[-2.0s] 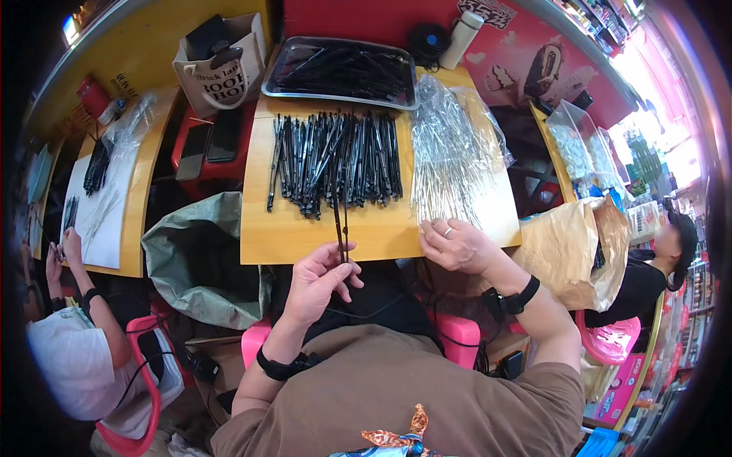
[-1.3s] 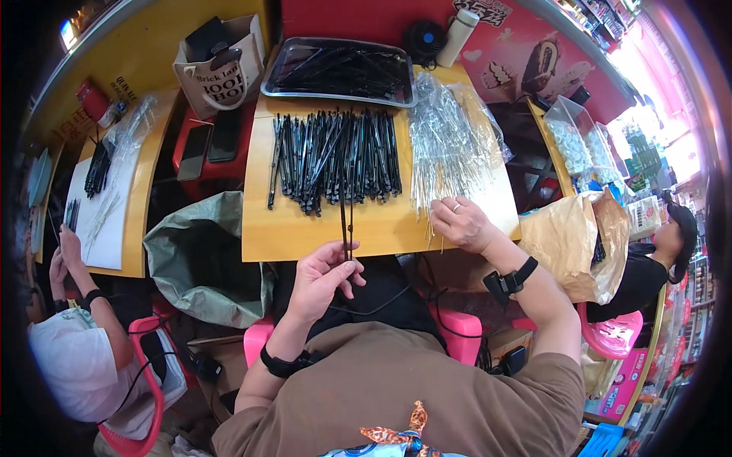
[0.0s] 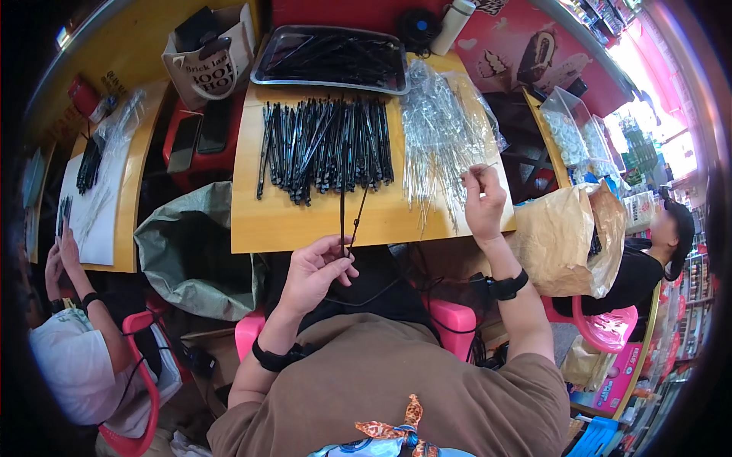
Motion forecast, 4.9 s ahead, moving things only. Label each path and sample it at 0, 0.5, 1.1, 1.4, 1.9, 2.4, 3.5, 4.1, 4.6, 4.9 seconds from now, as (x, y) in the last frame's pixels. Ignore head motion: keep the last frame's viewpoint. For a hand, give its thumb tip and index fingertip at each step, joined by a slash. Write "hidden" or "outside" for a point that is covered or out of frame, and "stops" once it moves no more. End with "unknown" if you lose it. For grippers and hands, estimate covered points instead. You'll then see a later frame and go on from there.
black hinged umbrella rib: (347, 211) (348, 211) (347, 213) (347, 217) (328, 218) (333, 217) (337, 217) (358, 223) (350, 224) (350, 222)
thin silver wire: (471, 174) (472, 178) (474, 184) (436, 202) (366, 196) (354, 220) (353, 222) (365, 222) (370, 222) (371, 223)
left hand: (348, 260)/(352, 239) (350, 259)/(355, 238) (347, 261)/(352, 235) (349, 263)/(354, 230) (336, 263)/(333, 222) (337, 267)/(336, 226) (340, 269)/(341, 230) (328, 271)/(335, 244) (340, 257)/(335, 258) (340, 255)/(331, 256)
right hand: (473, 174)/(474, 172) (478, 177)/(473, 173) (465, 191)/(461, 180) (434, 207)/(430, 199) (360, 207)/(352, 205) (351, 216)/(342, 215) (345, 218)/(339, 219) (396, 176)/(384, 187) (387, 195)/(373, 209) (389, 197)/(373, 208)

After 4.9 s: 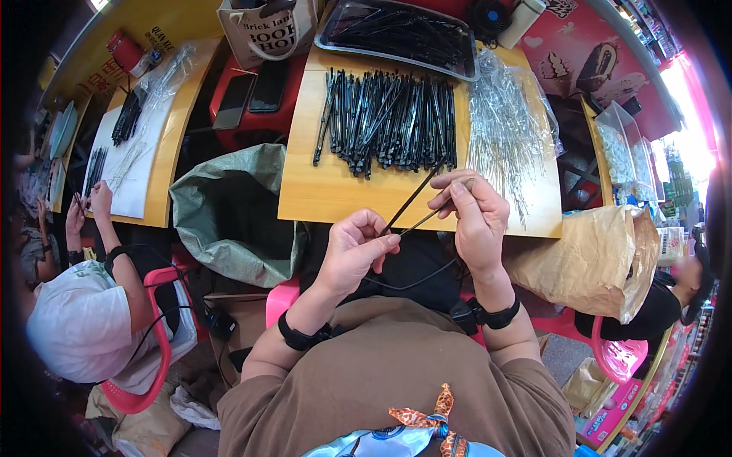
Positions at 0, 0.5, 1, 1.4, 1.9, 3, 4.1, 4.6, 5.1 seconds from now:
black hinged umbrella rib: (413, 203) (409, 199) (324, 114) (322, 104) (328, 119) hidden hidden hidden hidden
thin silver wire: (435, 208) (420, 214) (324, 115) hidden hidden hidden hidden hidden hidden
black hinged umbrella rib: hidden hidden hidden hidden hidden hidden (384, 171) (408, 185) (419, 195)
left hand: (396, 236)/(386, 235) (390, 235)/(380, 232) (319, 152)/(318, 137) (325, 134)/(315, 121) (314, 147)/(311, 136) (323, 161)/(317, 146) (410, 220)/(418, 212) (408, 234)/(415, 219) (414, 244)/(420, 229)
right hand: (458, 184)/(440, 193) (403, 222)/(404, 206) (393, 219)/(395, 202) (444, 232)/(447, 221) (473, 241)/(477, 227) (427, 67)/(419, 56) (449, 249)/(449, 234) (485, 244)/(483, 228) (517, 159)/(519, 159)

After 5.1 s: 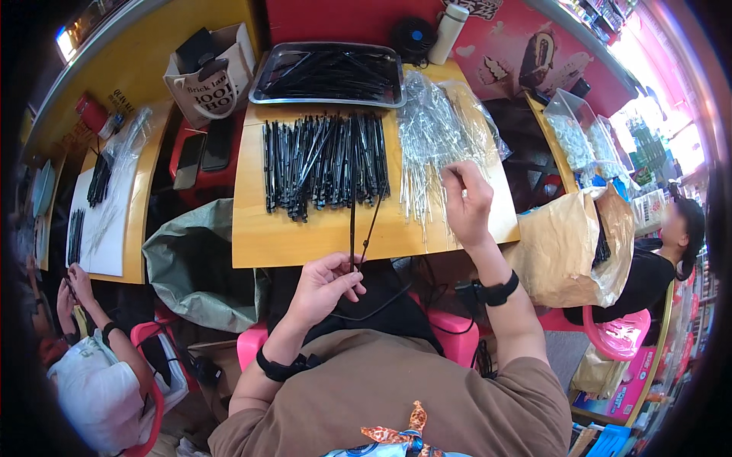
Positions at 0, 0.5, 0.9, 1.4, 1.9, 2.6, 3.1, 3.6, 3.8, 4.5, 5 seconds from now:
black hinged umbrella rib: (357, 228) (353, 229) (352, 232) (344, 231) (353, 228) (342, 226) (350, 233) (357, 241) (358, 242) (355, 235) (344, 233)
thin silver wire: (448, 171) (454, 160) (437, 163) (446, 187) (376, 214) (357, 232) (361, 227) (363, 247) (363, 247) (374, 242) (356, 246)
left hand: (359, 276)/(364, 260) (356, 276)/(361, 259) (355, 280)/(359, 263) (349, 276)/(353, 253) (354, 275)/(354, 236) (344, 277)/(346, 237) (338, 280)/(342, 246) (319, 288)/(326, 272) (332, 288)/(335, 274) (338, 269)/(343, 267) (329, 265)/(328, 259)
right hand: (448, 174)/(450, 173) (453, 160)/(452, 164) (439, 160)/(440, 164) (450, 187)/(446, 190) (385, 210)/(375, 208) (359, 224)/(349, 223) (365, 219)/(357, 224) (392, 205)/(380, 217) (386, 210)/(378, 221) (386, 230)/(375, 236) (341, 259)/(342, 240)

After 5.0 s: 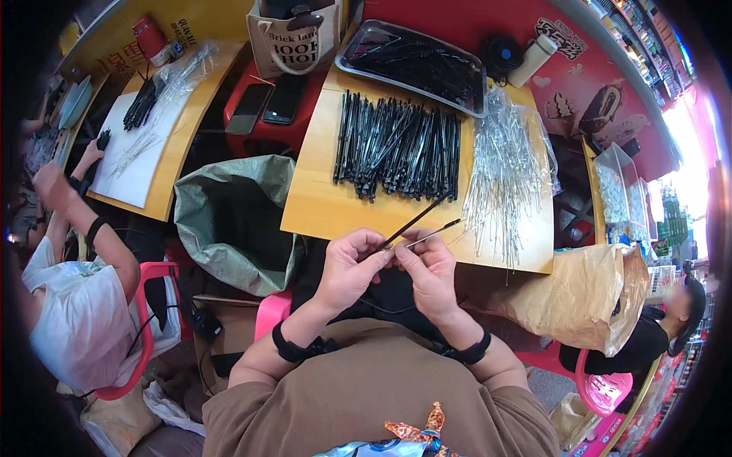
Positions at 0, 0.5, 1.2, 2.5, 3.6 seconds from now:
black hinged umbrella rib: (412, 224) (382, 204) (344, 130) hidden hidden
thin silver wire: (420, 239) (401, 205) hidden hidden hidden
left hand: (387, 251)/(388, 245) (363, 231)/(368, 215) (357, 154)/(342, 132) (341, 148)/(340, 133) (339, 149)/(341, 132)
right hand: (403, 248)/(406, 230) (389, 231)/(394, 212) (440, 221)/(441, 213) (425, 82)/(418, 75) (475, 15)/(470, 14)

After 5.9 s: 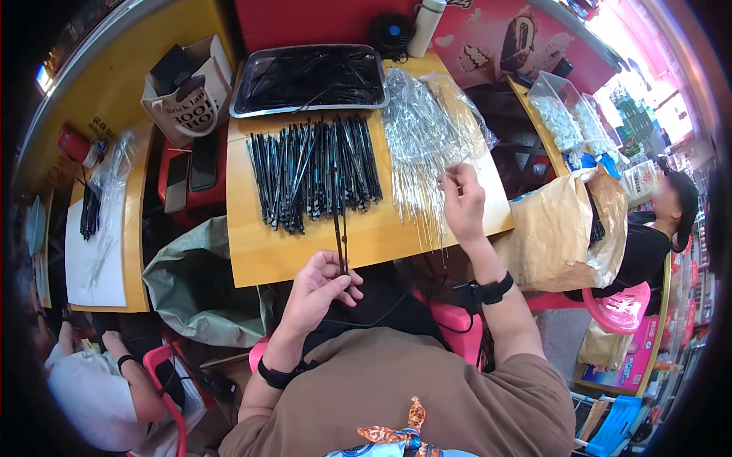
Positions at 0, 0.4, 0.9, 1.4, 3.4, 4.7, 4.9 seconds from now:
black hinged umbrella rib: (341, 234) (348, 234) (369, 235) (468, 274) (346, 212) (340, 221) (340, 220)
thin silver wire: hidden hidden hidden hidden (411, 211) (354, 232) (353, 230)
left hand: (346, 279)/(345, 260) (350, 278)/(350, 268) (367, 289)/(367, 281) (440, 297)/(440, 292) (353, 258)/(352, 247) (345, 272)/(341, 235) (344, 271)/(341, 234)
right hand: (450, 175)/(451, 170) (437, 162)/(436, 156) (431, 143)/(432, 137) (428, 156)/(429, 153) (415, 213)/(412, 206) (345, 218)/(336, 213) (345, 217)/(337, 212)

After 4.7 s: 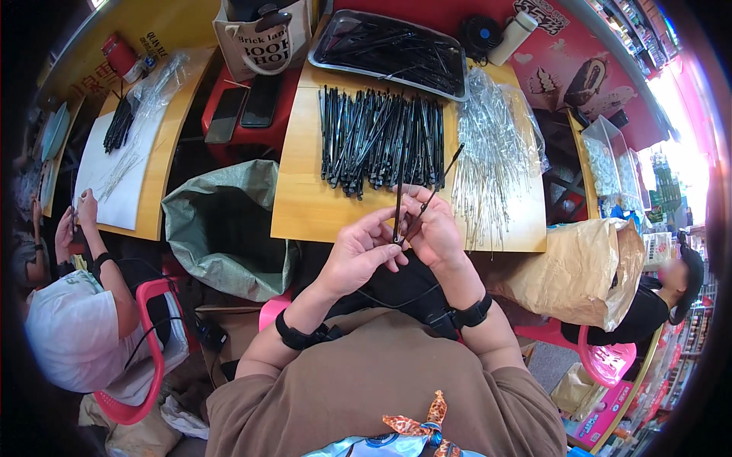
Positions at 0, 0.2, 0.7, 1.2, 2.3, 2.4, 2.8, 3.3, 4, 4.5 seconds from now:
black hinged umbrella rib: (404, 197) (403, 196) (403, 197) (411, 206) (414, 210) (415, 209) (403, 205) (342, 180) (325, 124) hidden
thin silver wire: (412, 211) (411, 209) (410, 213) (422, 194) (433, 212) (434, 213) (421, 212) hidden hidden hidden
left hand: (396, 248)/(401, 211) (395, 247)/(402, 210) (395, 250)/(404, 213) (394, 252)/(404, 216) (392, 252)/(396, 246) (390, 246)/(393, 242) (385, 238)/(385, 232) (358, 222)/(359, 198) (347, 168)/(327, 142) (376, 192)/(343, 134)
right hand: (407, 196)/(399, 188) (408, 194)/(399, 187) (404, 198)/(396, 194) (418, 193)/(412, 184) (453, 194)/(440, 202) (454, 196)/(440, 201) (419, 214)/(421, 187) (395, 214)/(400, 190) (443, 182)/(442, 173) (398, 87)/(392, 80)

